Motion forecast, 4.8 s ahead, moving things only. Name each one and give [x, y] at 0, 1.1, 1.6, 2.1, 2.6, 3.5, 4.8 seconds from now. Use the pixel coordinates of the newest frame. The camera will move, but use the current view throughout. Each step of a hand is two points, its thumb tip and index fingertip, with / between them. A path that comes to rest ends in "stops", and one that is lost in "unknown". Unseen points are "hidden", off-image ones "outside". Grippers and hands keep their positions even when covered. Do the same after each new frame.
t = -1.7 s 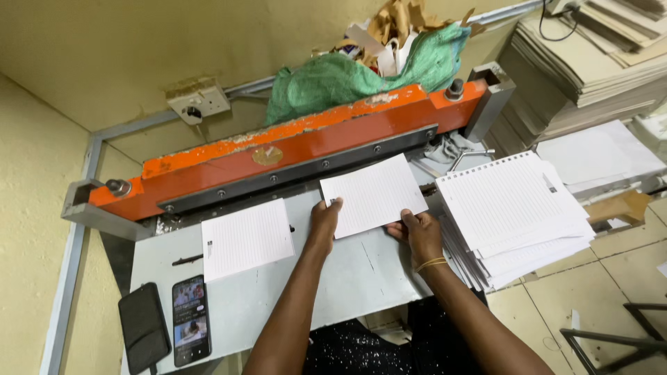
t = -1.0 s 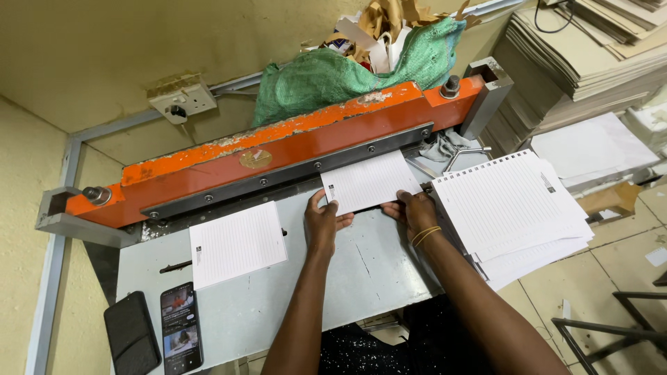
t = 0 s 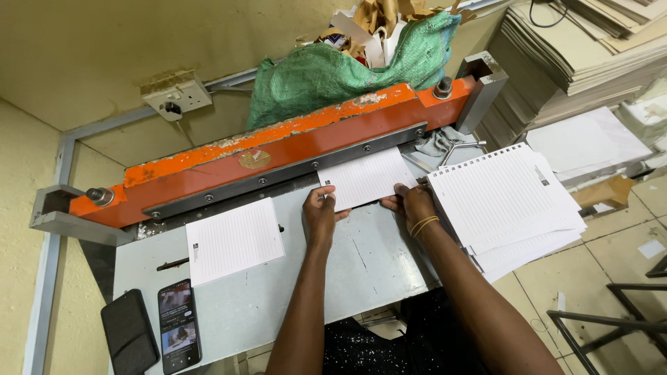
thin batch of lined paper: [366, 179] [503, 196] [511, 199] stops
thin batch of lined paper: [235, 241] [235, 241] [229, 238] [323, 263] [357, 265] [363, 220] [364, 178]
left hand: [330, 198]/[332, 190] [244, 265]/[245, 264] [237, 262]/[238, 252] [247, 263]/[251, 249] [304, 273]/[308, 266] [328, 225]/[324, 221] [326, 200]/[329, 189]
right hand: [397, 185]/[402, 189] [508, 250]/[499, 222] [302, 236]/[292, 250] [367, 245]/[365, 242] [387, 265]/[387, 261] [387, 245]/[382, 259] [390, 184]/[394, 187]

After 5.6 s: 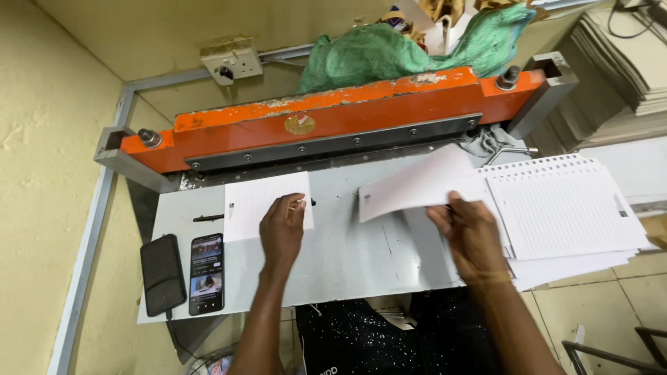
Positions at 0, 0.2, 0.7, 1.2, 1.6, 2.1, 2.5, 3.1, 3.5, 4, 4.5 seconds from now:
thin batch of lined paper: [420, 186] [546, 167] [561, 204] [571, 207] stops
thin batch of lined paper: [266, 205] [266, 205] [266, 205] [274, 211] [352, 233] [394, 243] [397, 244] [407, 178] [405, 167] stops
left hand: [302, 205]/[304, 198] [284, 231]/[283, 223] [279, 230]/[280, 227] [283, 238]/[282, 232] [288, 224]/[299, 210] [342, 241]/[348, 232] [358, 244]/[356, 237] [368, 183]/[364, 185] [365, 183]/[357, 175] [368, 179]/[360, 167] [367, 180]/[370, 172]
right hand: [454, 196]/[455, 203] [590, 229]/[580, 219] [562, 251]/[558, 231] [303, 199]/[300, 213] [383, 224]/[380, 221] [422, 249]/[418, 248] [420, 252]/[435, 277] [430, 195]/[424, 201] [426, 180]/[422, 183] [433, 176]/[430, 182] [431, 174]/[429, 180]

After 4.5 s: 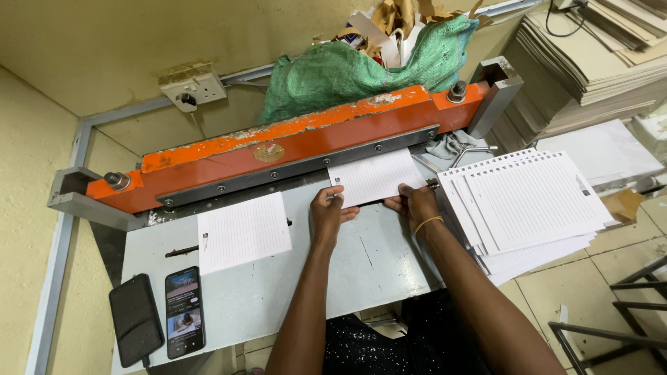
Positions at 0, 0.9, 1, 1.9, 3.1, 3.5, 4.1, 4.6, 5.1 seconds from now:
thin batch of lined paper: [375, 178] [513, 194] [530, 196] [541, 196] stops
thin batch of lined paper: [244, 232] [244, 232] [244, 232] [310, 260] [364, 260] [366, 262] [373, 196] [365, 205] [336, 245]
left hand: [339, 198]/[342, 189] [262, 252]/[259, 253] [261, 254]/[261, 251] [286, 237]/[274, 222] [323, 263]/[323, 252] [330, 265]/[326, 258] [334, 197]/[326, 201] [322, 227]/[310, 215] [292, 263]/[285, 252]

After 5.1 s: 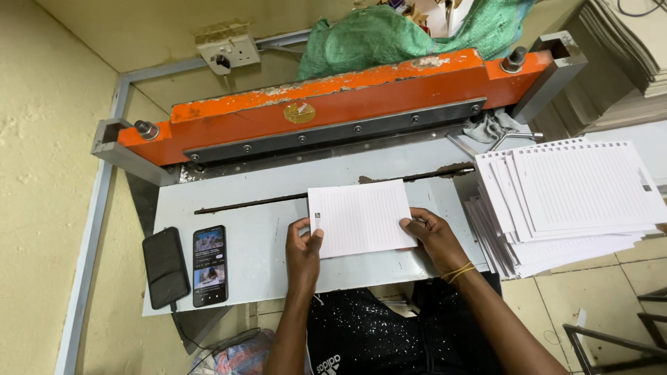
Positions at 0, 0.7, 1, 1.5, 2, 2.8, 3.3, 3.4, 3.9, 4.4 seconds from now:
thin batch of lined paper: [362, 218] [383, 228] [382, 232] [393, 197] [407, 160] [410, 154] [408, 157] [407, 156] [496, 159] [583, 188]
left hand: [316, 231]/[310, 220] [345, 233]/[341, 226] [347, 235]/[341, 226] [361, 195]/[358, 192] [367, 179]/[357, 173] [370, 169]/[361, 155] [355, 233]/[360, 229] [354, 238]/[359, 235] [361, 258]/[367, 253] [366, 259]/[370, 254]
right hand: [405, 220]/[400, 213] [410, 236]/[413, 230] [407, 237]/[409, 233] [420, 232]/[415, 242] [433, 175]/[432, 181] [436, 166]/[431, 173] [431, 168]/[433, 169] [432, 166]/[434, 168] [534, 174]/[525, 185] [537, 247]/[552, 209]

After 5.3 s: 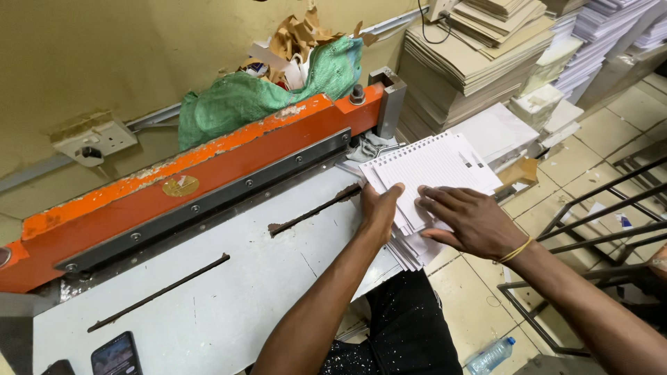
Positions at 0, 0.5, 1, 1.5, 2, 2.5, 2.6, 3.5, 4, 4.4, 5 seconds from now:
thick stack of punched lined paper: [431, 181] [308, 247] [292, 273] [283, 279] [295, 272] [296, 267] [295, 264] [294, 272] [278, 288] [299, 271] [308, 267]
left hand: [403, 183]/[376, 180] [270, 272]/[258, 249] [284, 300]/[243, 267] [260, 273]/[224, 257] [239, 298]/[233, 275] [248, 295]/[230, 254] [238, 281]/[238, 252] [236, 267]/[247, 260] [255, 273]/[243, 261] [249, 307]/[251, 287] [285, 283]/[270, 267]
right hand: [420, 231]/[417, 201] [362, 238]/[357, 214] [329, 272]/[327, 222] [327, 283]/[312, 255] [317, 267]/[325, 236] [326, 271]/[333, 220] [326, 276]/[334, 219] [332, 267]/[323, 243] [320, 303]/[302, 286] [327, 256]/[329, 227] [333, 273]/[336, 284]

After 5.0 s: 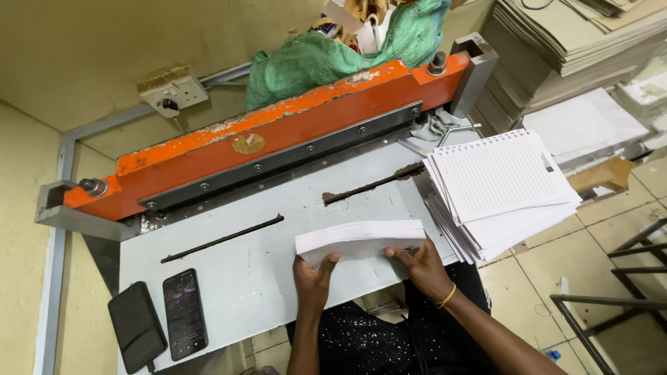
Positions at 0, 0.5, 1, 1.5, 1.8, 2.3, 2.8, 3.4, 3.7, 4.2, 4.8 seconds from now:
thick stack of punched lined paper: [361, 241] [333, 273] [302, 289] [267, 270] stops
thick stack of punched lined paper: [499, 181] [499, 181] [499, 181] [499, 181] [496, 177] [509, 170] [452, 193] [365, 223] [370, 225] [349, 240] [354, 240]
left hand: [336, 252]/[323, 234] [334, 304]/[330, 285] [286, 319]/[287, 298] [251, 295]/[242, 281] [234, 292]/[230, 286] [451, 194]/[449, 198] [417, 210]/[404, 186] [342, 252]/[311, 206] [353, 249]/[305, 197] [316, 218]/[313, 208] [315, 260]/[314, 233]
right hand: [385, 251]/[386, 262] [350, 297]/[348, 294] [337, 312]/[334, 299] [441, 232]/[473, 198] [464, 223]/[470, 198] [484, 209]/[490, 189] [504, 192]/[565, 141] [394, 232]/[401, 177] [391, 239]/[407, 170] [411, 264]/[360, 247] [401, 269]/[395, 222]

